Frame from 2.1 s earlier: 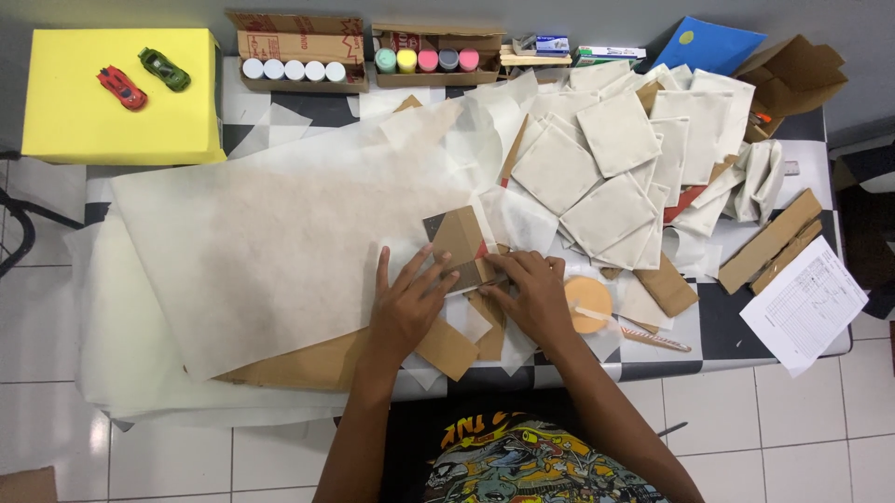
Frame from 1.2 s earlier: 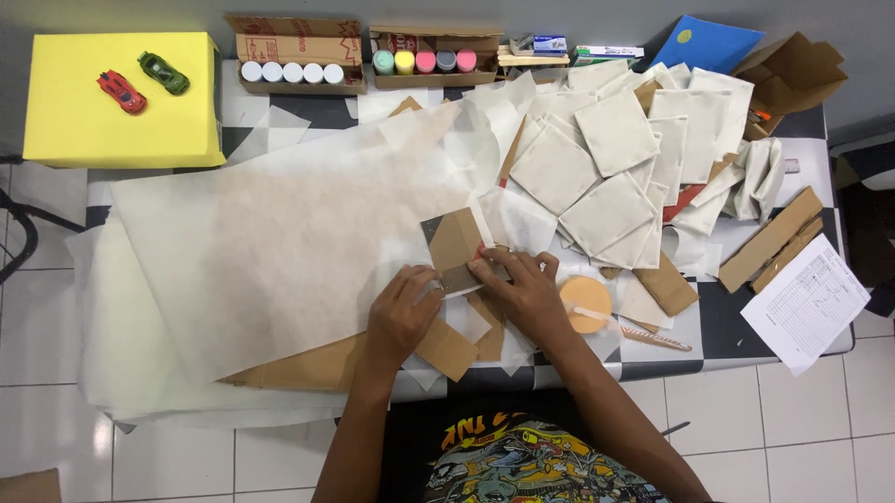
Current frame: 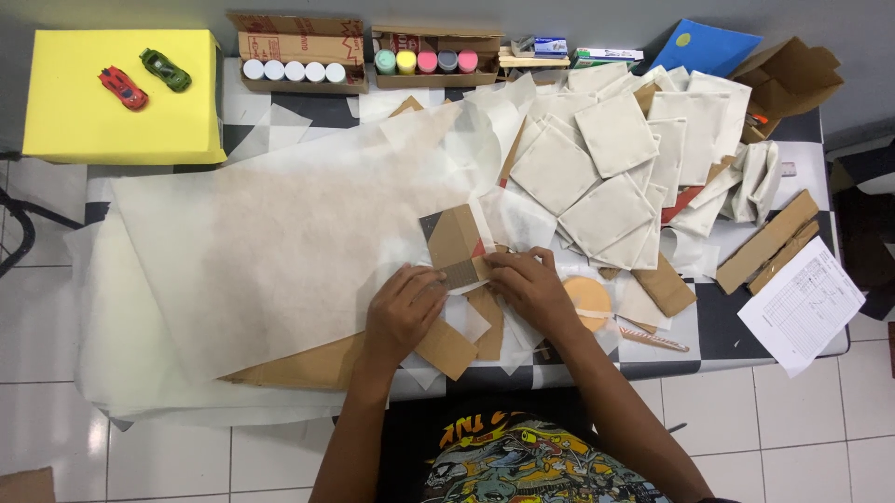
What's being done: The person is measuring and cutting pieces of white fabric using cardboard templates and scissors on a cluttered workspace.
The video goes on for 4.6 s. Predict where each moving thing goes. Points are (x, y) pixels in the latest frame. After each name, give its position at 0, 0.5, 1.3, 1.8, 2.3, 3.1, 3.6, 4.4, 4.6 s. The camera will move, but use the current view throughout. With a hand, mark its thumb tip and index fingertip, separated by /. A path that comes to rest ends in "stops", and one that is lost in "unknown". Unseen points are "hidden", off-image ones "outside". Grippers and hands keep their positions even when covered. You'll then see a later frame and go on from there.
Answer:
right hand: (489, 280)/(489, 275) (490, 279)/(491, 276) (488, 275)/(490, 272) (483, 271)/(489, 271) (485, 272)/(487, 268) (489, 275)/(476, 248) (491, 276)/(477, 225) (466, 247)/(466, 200) (463, 248)/(460, 203)

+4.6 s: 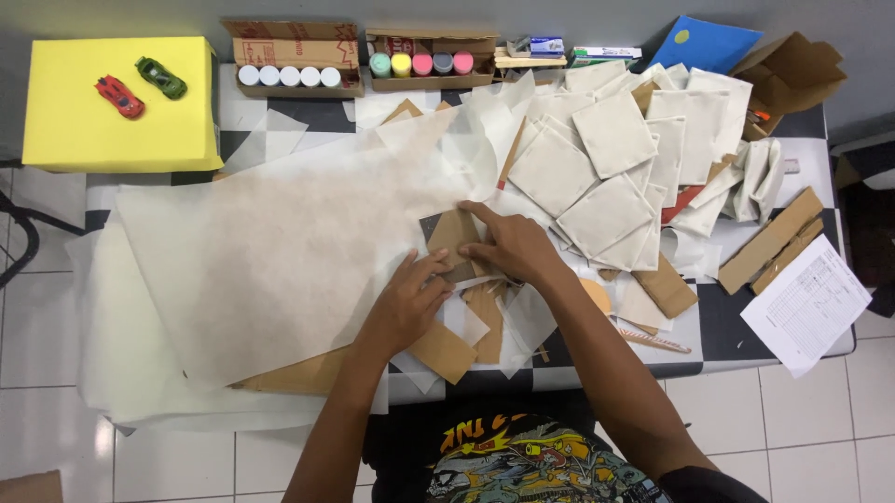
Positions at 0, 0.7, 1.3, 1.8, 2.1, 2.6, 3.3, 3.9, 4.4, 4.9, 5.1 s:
large white fabric sheet: (303, 249) (302, 251) (304, 251) (303, 253) (304, 256) (306, 263) (310, 278) (307, 278) (314, 277) (330, 274) (330, 261)
left hand: (451, 293)/(445, 291) (451, 292)/(445, 290) (450, 292)/(450, 286) (449, 289)/(447, 287) (452, 285)/(445, 289) (450, 279)/(442, 282) (424, 284)/(426, 278) (429, 283)/(427, 276) (439, 288)/(443, 288) (470, 307)/(460, 295) (470, 305)/(463, 295)
right hand: (465, 252)/(462, 206) (475, 260)/(475, 238) (482, 277)/(486, 278) (486, 271)/(484, 269) (482, 270)/(480, 263) (487, 259)/(483, 266) (473, 256)/(469, 264) (484, 258)/(478, 265) (473, 280)/(473, 290) (475, 285)/(481, 292) (471, 292)/(479, 297)

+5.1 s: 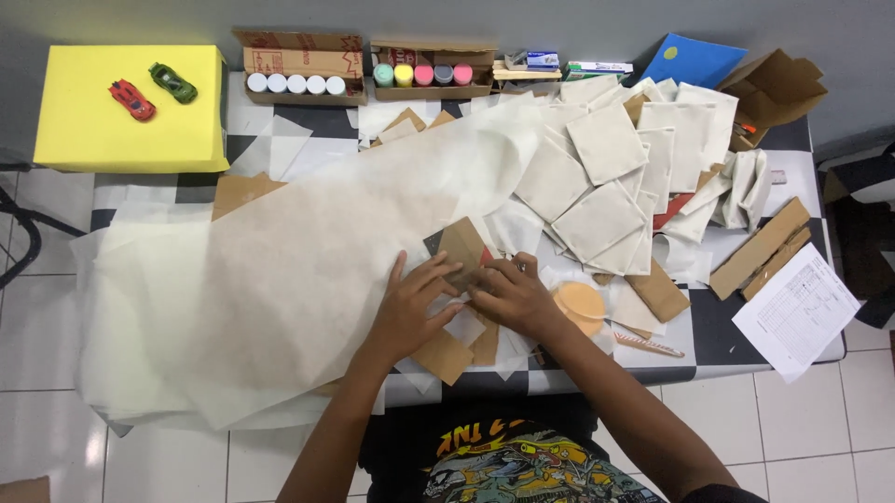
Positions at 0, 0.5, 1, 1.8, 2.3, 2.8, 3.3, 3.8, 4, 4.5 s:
large white fabric sheet: (329, 258) (336, 256) (339, 257) (348, 250) (337, 218) (362, 118) (398, 158) stops
square cardboard template: (459, 251) (460, 252) (460, 253) (460, 251) (452, 227) (424, 238) (404, 246) (393, 243) (384, 245) (394, 241)
left hand: (465, 303)/(458, 294) (458, 295)/(454, 293) (467, 307)/(456, 285) (450, 299)/(453, 276) (102, 252)/(101, 255) unknown
right hand: (466, 291)/(474, 296) (469, 292)/(473, 290) (464, 292)/(471, 294) (466, 290)/(471, 291) (484, 258)/(494, 258) (432, 256)/(452, 271) (442, 253)/(460, 266) (429, 258)/(434, 264) stops

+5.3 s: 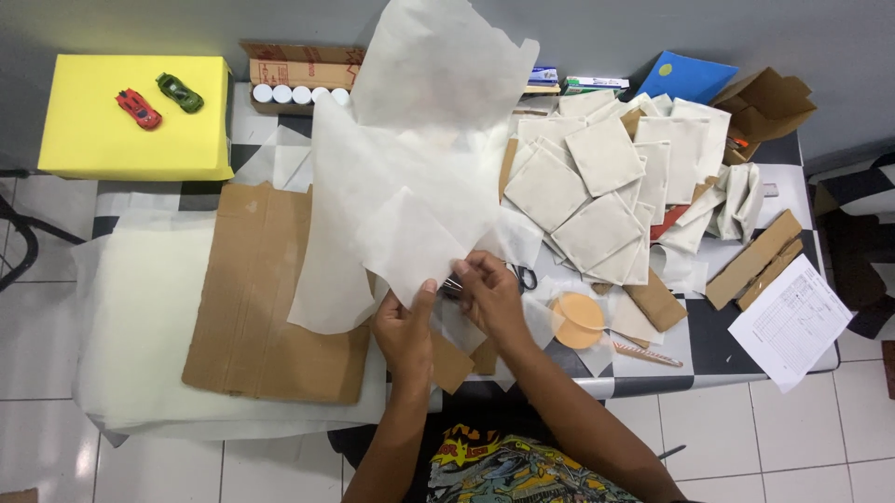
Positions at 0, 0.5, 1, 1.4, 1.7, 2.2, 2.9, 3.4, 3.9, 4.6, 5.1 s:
large white fabric sheet: (410, 168) (410, 168) (397, 173) (399, 171) (393, 176) (405, 186) stops
square cardboard template: (411, 246) (397, 244) (382, 251) (383, 255) hidden hidden hidden hidden hidden hidden hidden
left hand: (436, 278)/(426, 275) (427, 280)/(411, 272) (414, 281)/(398, 275) (412, 284)/(396, 278) (413, 281)/(399, 275) (428, 292)/(418, 282) (426, 290)/(413, 277) (427, 290)/(409, 274) (425, 288)/(409, 274) (433, 284)/(416, 266) (406, 271)/(391, 260)
right hand: (457, 265)/(459, 270) (517, 287)/(523, 274) (496, 284)/(496, 274) (423, 286)/(427, 269) (443, 298)/(434, 281) (446, 291)/(439, 292) (448, 290)/(440, 288) (442, 293)/(437, 290) (441, 291)/(436, 290) (437, 291)/(440, 292) (445, 291)/(448, 289)

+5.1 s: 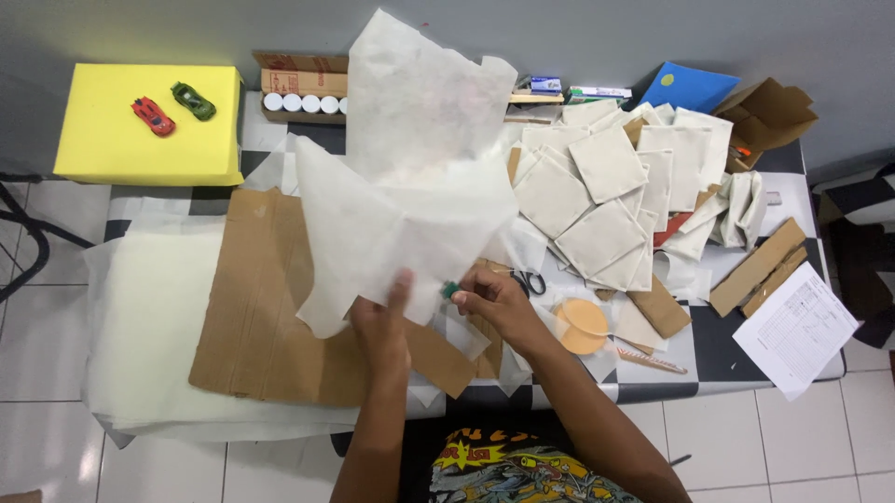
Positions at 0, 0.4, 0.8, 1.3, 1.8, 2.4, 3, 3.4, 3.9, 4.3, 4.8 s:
large white fabric sheet: (414, 189) (416, 207) (415, 210) (410, 206) (428, 210) (421, 220) (525, 183) (568, 167) (514, 194) (508, 201) (508, 204)
small green stapler: (450, 289) (515, 280) (517, 277) (529, 271) (543, 238) (572, 248) (726, 212) (685, 244) (725, 274) (534, 309) (492, 328)
left hand: (414, 276)/(398, 265) (434, 293)/(430, 289) (412, 275)/(397, 274) (376, 263)/(368, 265) (352, 265)/(354, 269) (332, 303)/(317, 292) (329, 248)/(308, 247) (394, 220)/(388, 223) (406, 230)/(398, 244) (405, 233)/(401, 247) (411, 229)/(397, 231)
right hand: (452, 296)/(454, 294) (466, 278)/(474, 268) (486, 280)/(490, 275) (501, 270)/(507, 278) (526, 229)/(527, 240) (578, 218)/(556, 226) (690, 205)/(687, 226) (667, 215)/(673, 228) (702, 245)/(713, 245) (523, 318)/(528, 285) (481, 330)/(470, 301)

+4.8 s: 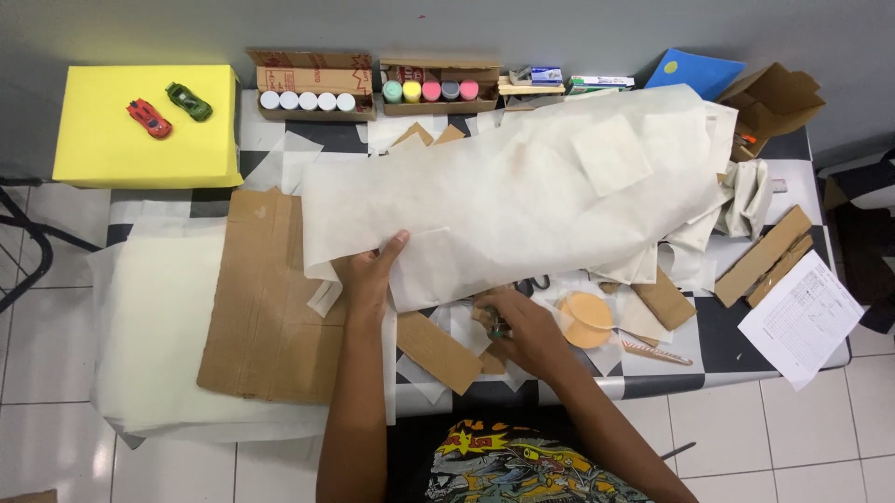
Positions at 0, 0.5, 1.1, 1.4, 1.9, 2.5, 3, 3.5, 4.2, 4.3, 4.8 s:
large white fabric sheet: (510, 198) (521, 193) (534, 188) (532, 184) (526, 185) (531, 186) (531, 177) (530, 181) (534, 194) stops
small green stapler: (496, 324) (473, 280) (488, 280) (480, 273) (495, 293) (501, 282) (478, 276) (467, 274) (467, 276) (468, 277) (460, 277)
left hand: (412, 227)/(398, 229) (432, 245)/(419, 227) (417, 269)/(413, 277) (451, 264)/(451, 265) (445, 263)/(443, 272) (461, 258)/(458, 271) (445, 256)/(432, 253) (450, 257)/(446, 261) (459, 246)/(443, 245) (458, 247)/(444, 245) (447, 249)/(444, 252)
right hand: (486, 326)/(473, 298) (457, 256)/(449, 253) (469, 250)/(465, 253) (459, 266)/(455, 265) (459, 293)/(470, 289) (466, 266)/(477, 279) (464, 282)/(466, 274) (462, 281)/(463, 267) (459, 286)/(466, 275) stops

